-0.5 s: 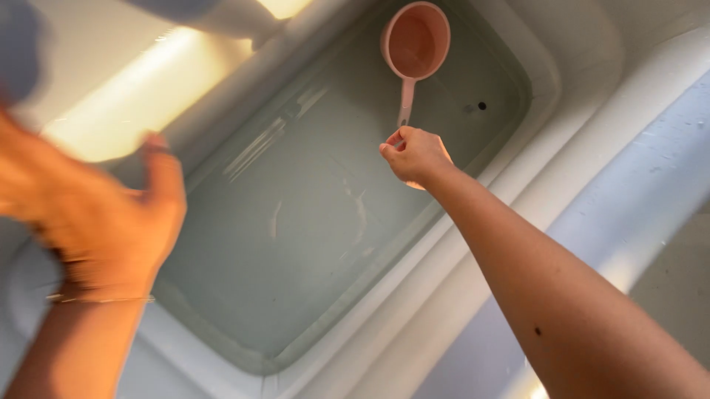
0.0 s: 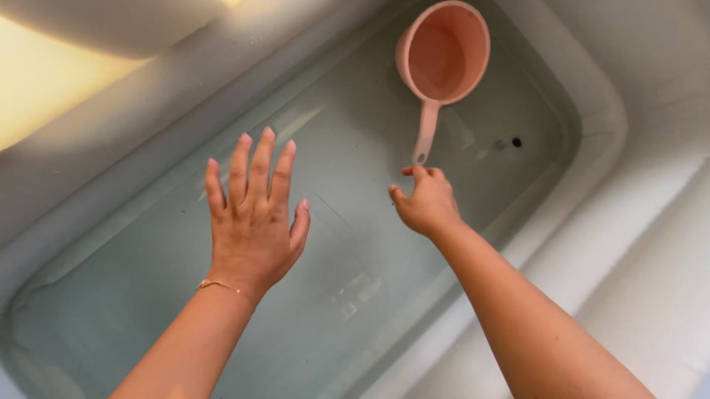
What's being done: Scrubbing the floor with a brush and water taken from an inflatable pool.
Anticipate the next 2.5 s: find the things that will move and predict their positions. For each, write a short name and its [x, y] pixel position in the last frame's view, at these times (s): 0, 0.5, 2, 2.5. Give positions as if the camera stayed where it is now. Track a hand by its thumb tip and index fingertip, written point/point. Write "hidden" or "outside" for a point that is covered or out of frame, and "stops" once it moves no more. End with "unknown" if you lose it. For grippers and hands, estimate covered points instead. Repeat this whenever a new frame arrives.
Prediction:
pink plastic water dipper: [443, 58] outside [199, 336] [296, 327]
left hand: [303, 207]/[290, 150] [337, 380]/[361, 352] [279, 279]/[286, 275] [264, 322]/[278, 318]
right hand: [390, 196]/[404, 179] outside [211, 301]/[189, 298] [281, 298]/[277, 294]

